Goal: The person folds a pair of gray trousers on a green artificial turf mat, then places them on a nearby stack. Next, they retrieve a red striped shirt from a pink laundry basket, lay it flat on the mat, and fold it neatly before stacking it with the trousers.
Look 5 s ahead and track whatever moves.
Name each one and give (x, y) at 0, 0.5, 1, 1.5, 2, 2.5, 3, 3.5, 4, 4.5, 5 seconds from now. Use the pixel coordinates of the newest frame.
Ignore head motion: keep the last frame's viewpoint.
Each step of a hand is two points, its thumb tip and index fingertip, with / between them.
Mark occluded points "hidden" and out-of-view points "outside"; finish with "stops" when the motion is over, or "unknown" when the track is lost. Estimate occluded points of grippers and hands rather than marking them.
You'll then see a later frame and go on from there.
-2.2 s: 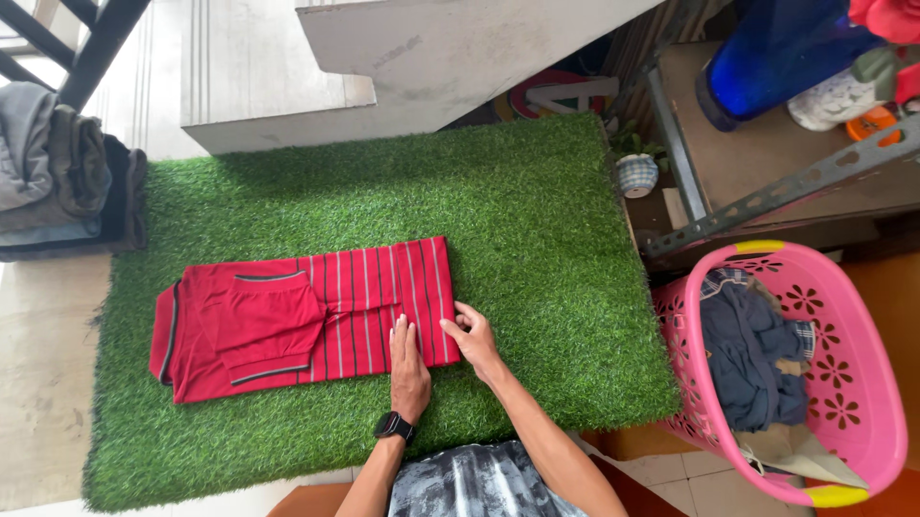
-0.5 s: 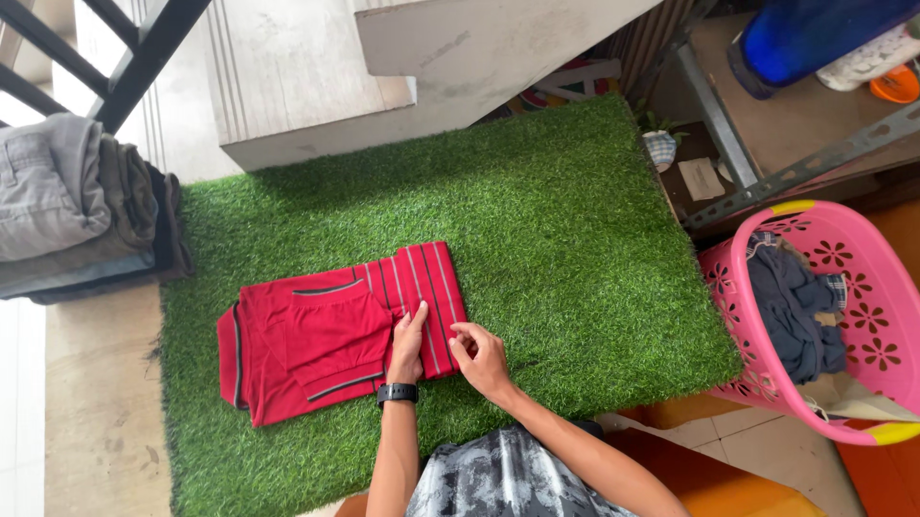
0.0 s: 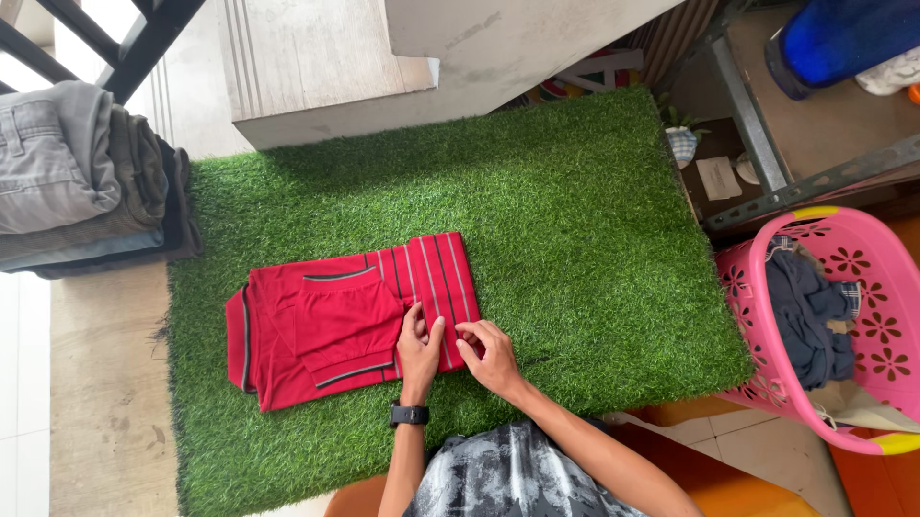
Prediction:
red striped polo shirt: (354, 319) (362, 320) (356, 316) (350, 317) (351, 318) (356, 318) (359, 317) (344, 317) (326, 317) stops
left hand: (440, 319)/(422, 303) (455, 344)/(419, 313) (452, 359)/(421, 328) (442, 323)/(417, 286) (440, 324)/(418, 290) (441, 328)/(420, 295) (435, 321)/(421, 292) (414, 310)/(413, 288) (404, 297)/(398, 281) (369, 296)/(360, 278) (365, 285)/(350, 267)
right hand: (460, 341)/(459, 329) (433, 315)/(421, 288) (442, 284)/(447, 246) (465, 319)/(477, 285) (465, 312)/(473, 287) (468, 315)/(479, 289) (465, 314)/(476, 287) (437, 327)/(453, 288) (400, 348)/(412, 305) (365, 386)/(364, 357) (375, 352)/(378, 313)

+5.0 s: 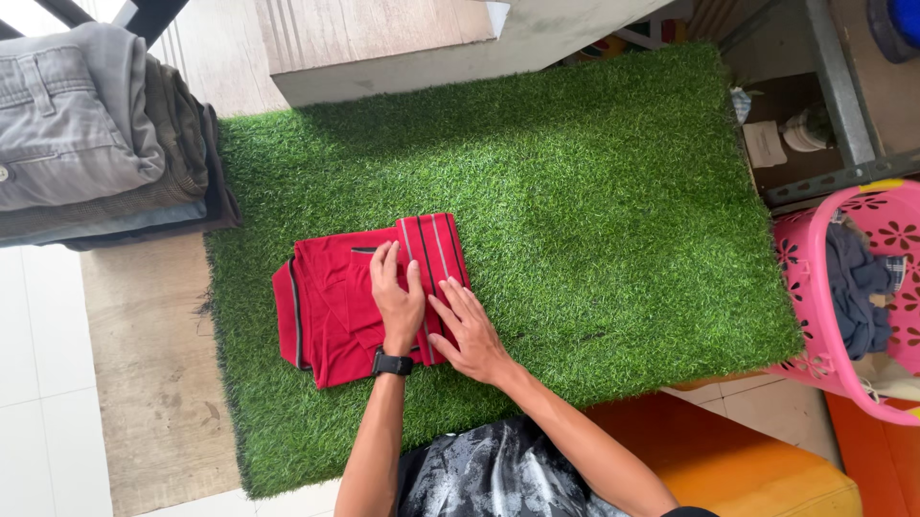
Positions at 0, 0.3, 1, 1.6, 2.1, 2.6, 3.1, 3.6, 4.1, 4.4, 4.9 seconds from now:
red striped polo shirt: (371, 300) (372, 300) (380, 302) (382, 304) (442, 302) (441, 301) (419, 303) (414, 302) stops
left hand: (412, 263)/(395, 243) (447, 265)/(438, 232) (435, 300)/(408, 270) (428, 308)/(413, 277) (492, 311)/(478, 279) (479, 307)/(470, 285) (454, 303)/(449, 280) (422, 313)/(408, 295) (417, 312)/(410, 298) (421, 321)/(397, 300) (425, 328)/(407, 295)
right hand: (430, 337)/(431, 295) (426, 346)/(430, 300) (468, 295)/(479, 270) (463, 287)/(458, 280) (529, 287)/(519, 279) (509, 303)/(514, 277) (470, 315)/(472, 283) (440, 328)/(434, 298) (412, 307)/(399, 272) (401, 292)/(393, 251) (433, 290)/(439, 252)

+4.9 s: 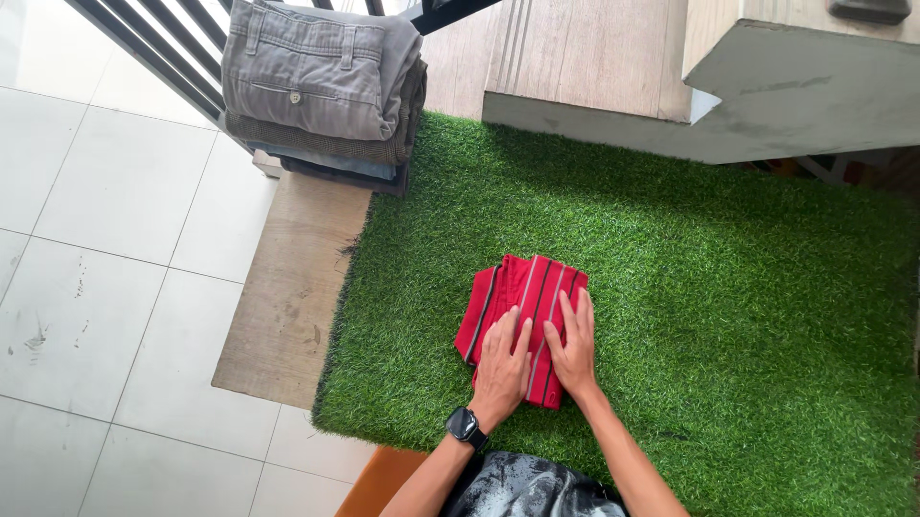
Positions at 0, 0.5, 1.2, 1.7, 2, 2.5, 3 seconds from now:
red striped polo shirt: (523, 325) (525, 322) (533, 336) (483, 338) (488, 335) (538, 361) (539, 361)
left hand: (529, 354)/(526, 317) (546, 352)/(524, 310) (531, 352)/(521, 326) (479, 326)/(454, 303) (473, 326)/(464, 313) (518, 352)/(484, 315) (529, 371)/(540, 354)
right hand: (545, 323)/(564, 292) (568, 341)/(583, 321) (551, 348)/(566, 325) (508, 372)/(512, 348) (514, 376)/(530, 353) (565, 383)/(570, 340) (568, 382)/(574, 339)

